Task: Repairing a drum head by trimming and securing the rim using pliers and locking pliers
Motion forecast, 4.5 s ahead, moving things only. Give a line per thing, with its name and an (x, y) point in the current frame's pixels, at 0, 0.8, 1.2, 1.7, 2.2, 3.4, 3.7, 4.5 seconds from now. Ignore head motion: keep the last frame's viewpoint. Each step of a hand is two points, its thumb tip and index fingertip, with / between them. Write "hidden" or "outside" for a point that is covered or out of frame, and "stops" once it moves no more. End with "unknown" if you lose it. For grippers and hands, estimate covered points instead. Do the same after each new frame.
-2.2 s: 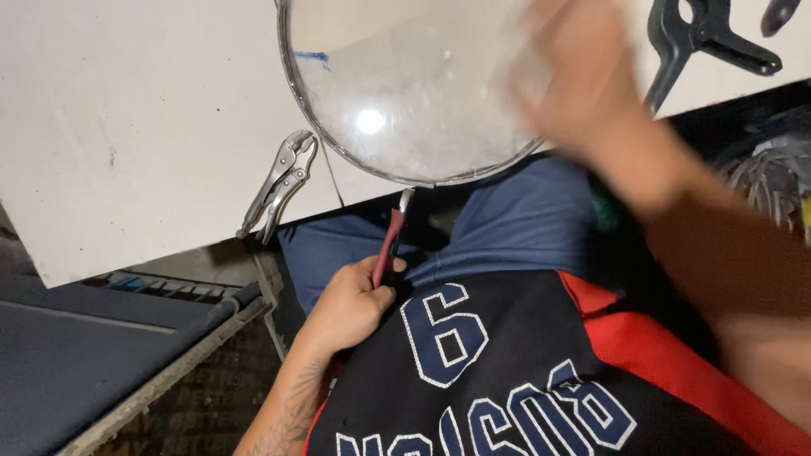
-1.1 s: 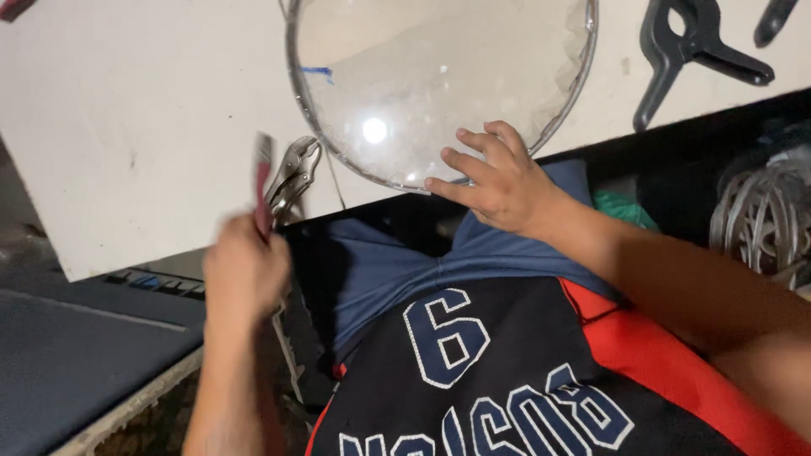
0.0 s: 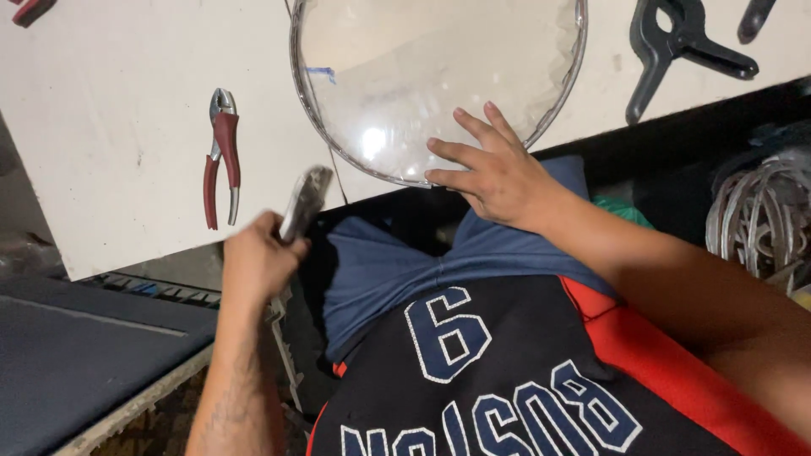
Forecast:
silver locking pliers: (304, 206) (375, 291) (383, 273) (399, 240) (404, 236) (410, 236) (413, 236) (413, 224)
left hand: (305, 247)/(289, 236) (355, 333)/(381, 299) (378, 323)/(405, 286) (410, 284)/(405, 278) (411, 274)/(407, 275) (416, 258)/(417, 265) (424, 267)/(415, 265) (401, 271)/(378, 269)

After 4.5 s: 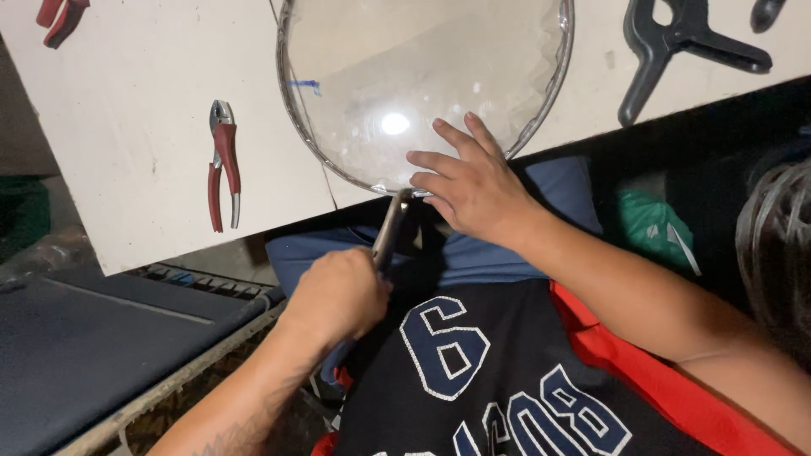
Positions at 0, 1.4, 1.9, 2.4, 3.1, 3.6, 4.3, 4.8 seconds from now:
clear drum head with metal rim: (424, 63) (319, 99) (329, 116) (342, 120) (356, 113) (376, 110) (396, 106) (399, 101)
silver locking pliers: (388, 238) (352, 256) (343, 238) (351, 239) (357, 234) (361, 249) (370, 259) (374, 252)
left hand: (383, 281)/(364, 278) (354, 297)/(367, 240) (350, 271)/(358, 221) (358, 270)/(366, 220) (371, 263)/(377, 235) (369, 284)/(380, 238) (368, 303)/(379, 280) (375, 288)/(387, 258)
right hand: (420, 197)/(416, 179) (352, 201)/(339, 175) (349, 222)/(335, 199) (346, 228)/(336, 203) (349, 226)/(339, 204) (373, 232)/(358, 213) (390, 226)/(370, 219) (390, 223)/(372, 214)

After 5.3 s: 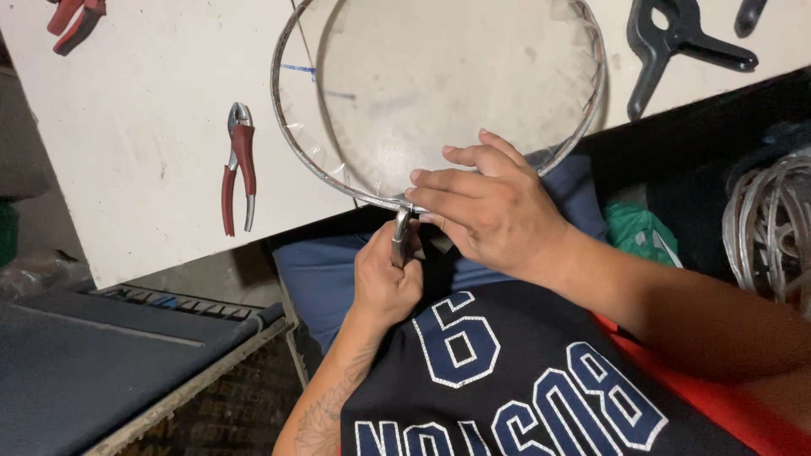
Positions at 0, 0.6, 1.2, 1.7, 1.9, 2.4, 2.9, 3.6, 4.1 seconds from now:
clear drum head with metal rim: (438, 81) (439, 84) (443, 84) (448, 82) (445, 80) (430, 78) (429, 74) (423, 69) (426, 66)
silver locking pliers: (402, 238) (405, 237) (402, 252) (409, 250) (411, 248) (418, 235) stops
left hand: (404, 262)/(417, 230) (407, 243)/(418, 230) (405, 269)/(412, 227) (408, 267)/(416, 230) (408, 260)/(417, 223) (429, 219)/(431, 199) (431, 220)/(433, 201) (418, 227)/(423, 208) (420, 230)/(422, 218)
right hand: (426, 206)/(412, 194) (434, 210)/(416, 199) (447, 203)/(425, 198) (445, 194)/(426, 189) (444, 193)/(426, 189) (440, 203)/(427, 195) (438, 203)/(425, 194) (431, 197)/(420, 191) (431, 198)/(420, 190)

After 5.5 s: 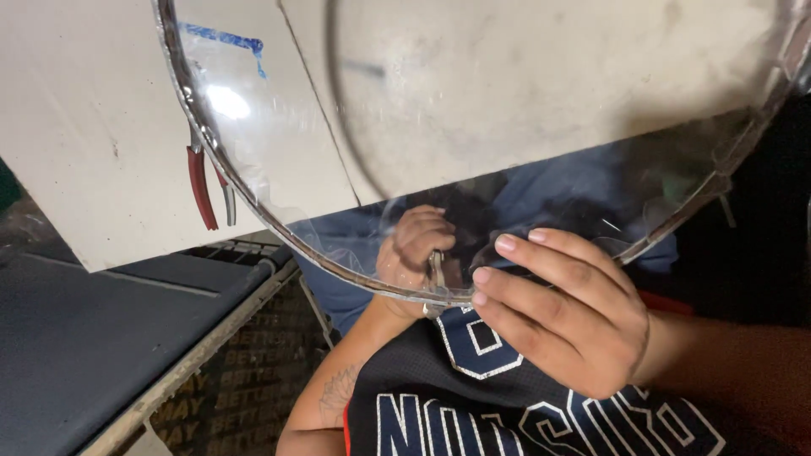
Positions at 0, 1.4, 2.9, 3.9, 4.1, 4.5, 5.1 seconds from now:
clear drum head with metal rim: (482, 95) (541, 58) (528, 33) (523, 41) (523, 39) (518, 41) (512, 41)
red-handled slip-joint pliers: (207, 158) (207, 158) (388, 245) (385, 240) (387, 235) (382, 242) (389, 240)
silver locking pliers: (436, 279) (465, 256) (491, 218) (489, 219) (489, 218) (481, 217) (478, 217)
left hand: (458, 269)/(454, 245) (468, 270)/(457, 237) (397, 290)/(403, 270) (382, 282)/(396, 269) (380, 278)/(392, 271) (376, 286)/(394, 264) (384, 286)/(397, 273)
right hand: (497, 312)/(476, 302) (537, 205)/(510, 199) (543, 194)/(525, 171) (539, 198)/(524, 179) (539, 199)/(525, 179) (531, 199)/(517, 178) (526, 198)/(512, 177)

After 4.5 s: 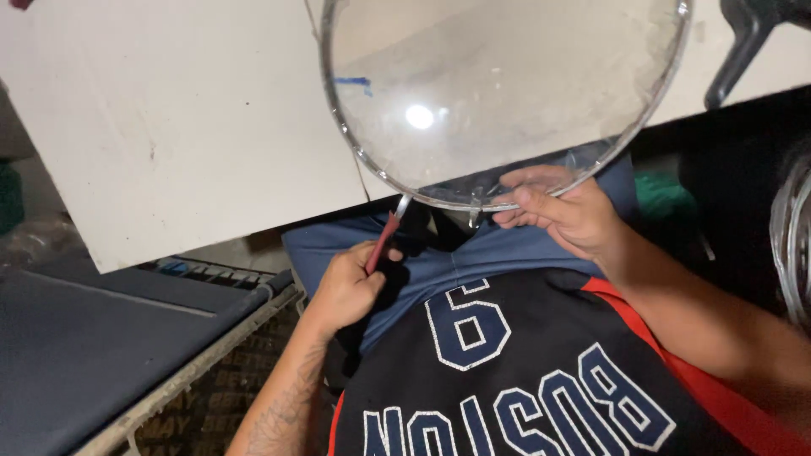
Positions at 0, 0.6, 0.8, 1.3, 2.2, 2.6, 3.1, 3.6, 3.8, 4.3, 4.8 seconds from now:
silver locking pliers: (475, 214) (472, 214) (465, 214) (454, 214) (446, 211) (446, 209) (442, 208) (452, 210) (453, 211) (456, 211) (464, 211)
left hand: (379, 277)/(396, 258) (387, 279)/(399, 268) (389, 283)/(407, 260) (381, 279)/(395, 272) (384, 278)/(397, 265) (389, 279)/(404, 270) (394, 281)/(407, 275) (383, 283)/(401, 259) (382, 285)/(401, 261) (383, 279)/(399, 267) (373, 280)/(392, 258)
right hand: (518, 195)/(506, 180) (513, 194)/(501, 179) (507, 194)/(495, 180) (497, 197)/(487, 179) (488, 199)/(480, 179) (485, 198)/(479, 178) (482, 196)/(476, 177) (492, 195)/(484, 177) (493, 196)/(485, 178) (496, 195)/(487, 179) (506, 193)/(496, 177)

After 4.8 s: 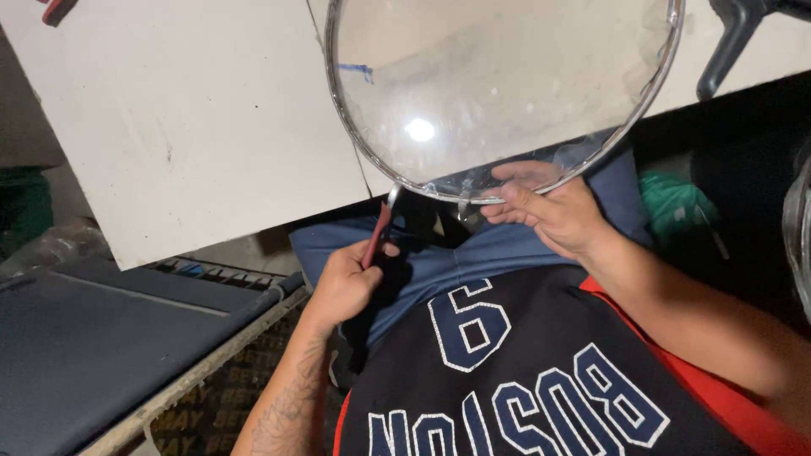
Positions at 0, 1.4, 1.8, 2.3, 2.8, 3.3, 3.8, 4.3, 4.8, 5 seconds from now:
clear drum head with metal rim: (503, 61) (502, 69) (505, 66) (514, 64) (531, 43) (461, 27) (432, 31) outside (484, 25) outside
red-handled slip-joint pliers: (381, 227) (384, 230) (400, 233) (362, 240) (291, 169) (283, 125) (273, 144) stops
silver locking pliers: (464, 208) (473, 216) (470, 214) (471, 221) (483, 240) (387, 226) (379, 257) (357, 260) (329, 254) (350, 216)
left hand: (376, 276)/(394, 255) (378, 275)/(390, 269) (393, 281)/(406, 271) (352, 291)/(362, 277) (297, 216)/(294, 205) (290, 164)/(275, 139) (361, 211)/(308, 140) (292, 174)/(306, 150) (326, 157)/(354, 146) (348, 125)/(360, 119)
right hand: (503, 190)/(494, 175) (511, 200)/(502, 183) (509, 195)/(500, 180) (515, 193)/(503, 178) (590, 101)/(538, 65) (492, 76)/(458, 65) (343, 239)/(391, 116) (476, 179)/(502, 107) outside outside

